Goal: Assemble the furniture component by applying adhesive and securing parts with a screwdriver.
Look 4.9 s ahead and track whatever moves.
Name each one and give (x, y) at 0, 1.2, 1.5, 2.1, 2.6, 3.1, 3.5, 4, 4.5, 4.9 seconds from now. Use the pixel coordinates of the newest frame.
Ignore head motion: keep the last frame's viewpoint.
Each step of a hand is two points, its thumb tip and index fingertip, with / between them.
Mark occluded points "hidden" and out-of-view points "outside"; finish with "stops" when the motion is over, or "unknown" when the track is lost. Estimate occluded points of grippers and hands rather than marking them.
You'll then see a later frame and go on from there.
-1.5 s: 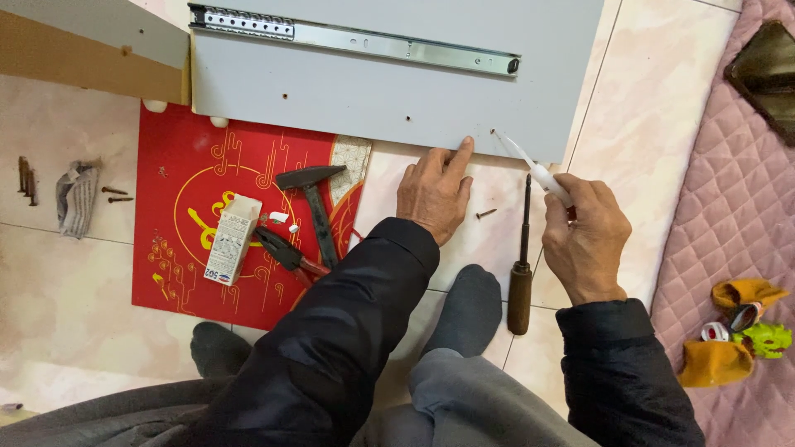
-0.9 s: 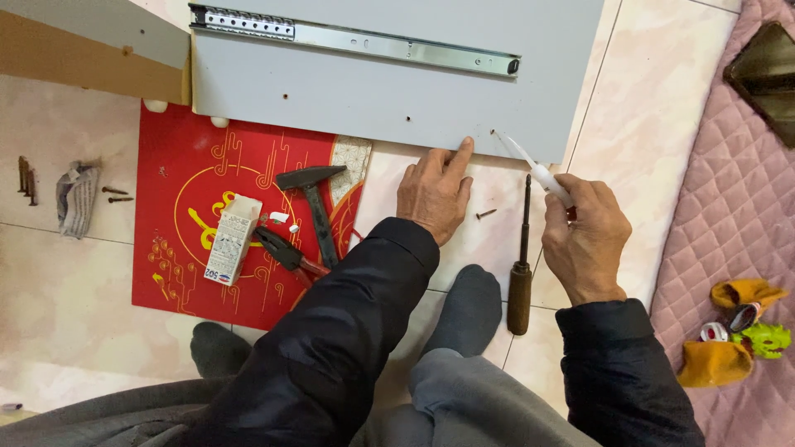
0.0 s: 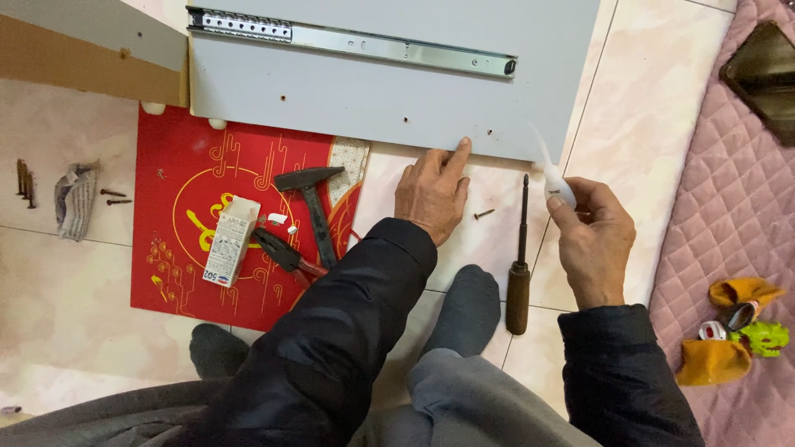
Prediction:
small white glue bottle: (556, 186) (636, 168) (640, 169) (645, 165) (639, 164) stops
wooden-handled screwdriver: (519, 267) (519, 267) (519, 267) (519, 267) (519, 267) (519, 267) (519, 267) (527, 272) (517, 285) (502, 239)
left hand: (463, 182)/(468, 142) (411, 82)/(419, 57) (376, 143)/(377, 134) (306, 228)/(314, 205) (306, 236)/(311, 222) (314, 243)/(319, 226) (317, 245)/(320, 229) (322, 251)/(325, 234) (259, 201)/(275, 197) (243, 208)/(254, 185)
right hand: (552, 201)/(563, 183) (625, 164)/(634, 167) (623, 169)/(632, 167) (627, 168)/(638, 164) (620, 178)/(640, 167) (609, 216)/(633, 206) (520, 241)/(552, 227) (522, 262)/(533, 249) (518, 248)/(528, 237) (485, 223)/(484, 214)

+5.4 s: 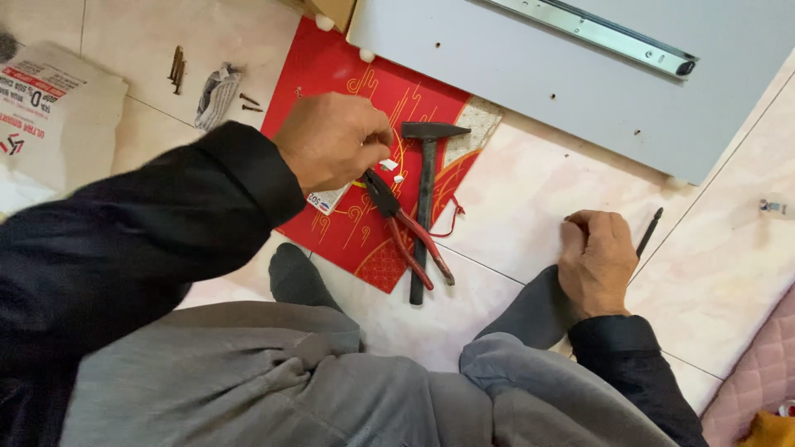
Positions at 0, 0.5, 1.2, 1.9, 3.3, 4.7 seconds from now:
dark metal screw: hidden hidden (563, 219) (574, 221) (576, 218) (580, 217)
left hand: (383, 145)/(387, 142) (400, 178)/(390, 167) (403, 184)/(393, 173) (426, 153)/(424, 146) (418, 159)/(410, 155) (548, 158)/(553, 153)
right hand: (571, 223)/(572, 223) (530, 229)/(532, 218) (557, 221)/(563, 211) (584, 222)/(589, 218) (584, 219)/(587, 217) (587, 208)/(597, 197)

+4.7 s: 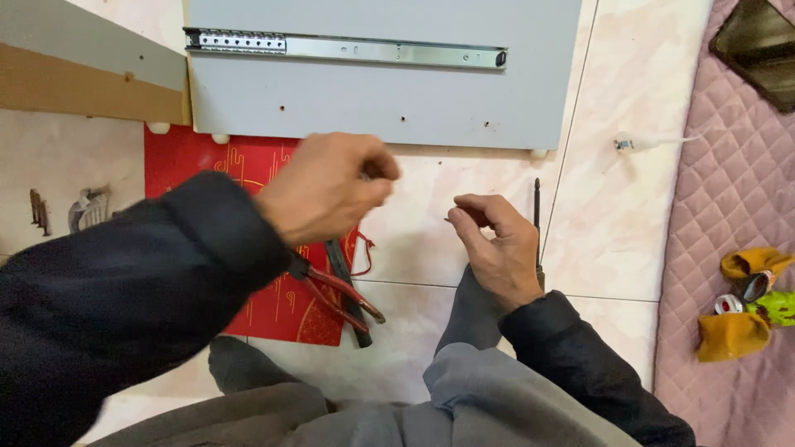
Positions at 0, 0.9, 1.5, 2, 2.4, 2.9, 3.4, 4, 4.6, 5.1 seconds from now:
left hand: (388, 187)/(394, 179) (453, 194)/(466, 195) (464, 193)/(472, 194) (462, 200)/(471, 193) (462, 200)/(470, 193) (469, 202)/(468, 196) (458, 195)/(470, 194) (466, 205)/(469, 201) (474, 203)/(475, 206) (453, 204)/(453, 201)
right hand: (452, 211)/(457, 198) (468, 200)/(460, 200) (469, 197)/(463, 198) (477, 196)/(470, 197) (470, 198)/(471, 199) (474, 201)/(473, 197) (475, 193)/(470, 197) (478, 199)/(477, 200) (477, 200)/(470, 203) (466, 204)/(456, 211)

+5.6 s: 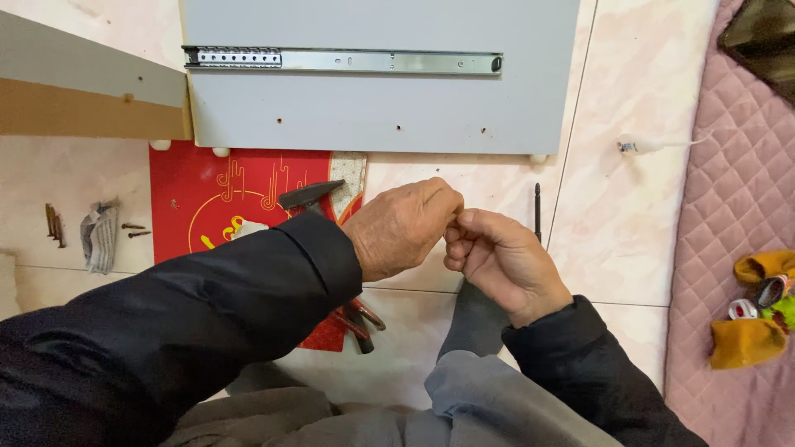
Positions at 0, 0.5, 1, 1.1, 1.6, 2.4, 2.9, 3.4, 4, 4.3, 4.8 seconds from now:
small white paper scrap: hidden (461, 219) (464, 207) (463, 209) (464, 210) (454, 204) (464, 202) stops
left hand: (448, 217)/(448, 220) (457, 209)/(458, 206) (458, 206)/(461, 200) (455, 209)/(459, 205) (455, 209)/(457, 196) (453, 210)/(451, 191) (454, 201)/(465, 184) (454, 197)/(463, 191) (455, 208)/(456, 199) (457, 201)/(457, 184) (456, 197)/(459, 189)
right hand: (461, 215)/(452, 221) (465, 212)/(464, 211) (469, 212)/(462, 213) (469, 212)/(462, 216) (469, 211)/(466, 215) (463, 207)/(456, 207) (473, 204)/(467, 202) (466, 205)/(465, 209) (466, 206)/(461, 214) (464, 208)/(462, 208) (465, 211)/(465, 209)

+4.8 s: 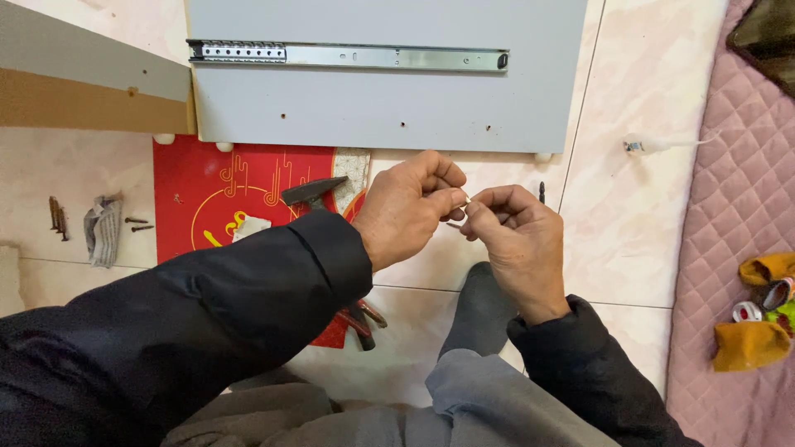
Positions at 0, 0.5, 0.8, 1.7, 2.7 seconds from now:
small white paper scrap: (467, 200) (457, 213) (460, 208) (469, 203) (476, 203)
left hand: (460, 193)/(463, 186) (452, 207)/(447, 201) (455, 198)/(455, 182) (461, 203)/(465, 209) (473, 203)/(471, 207)

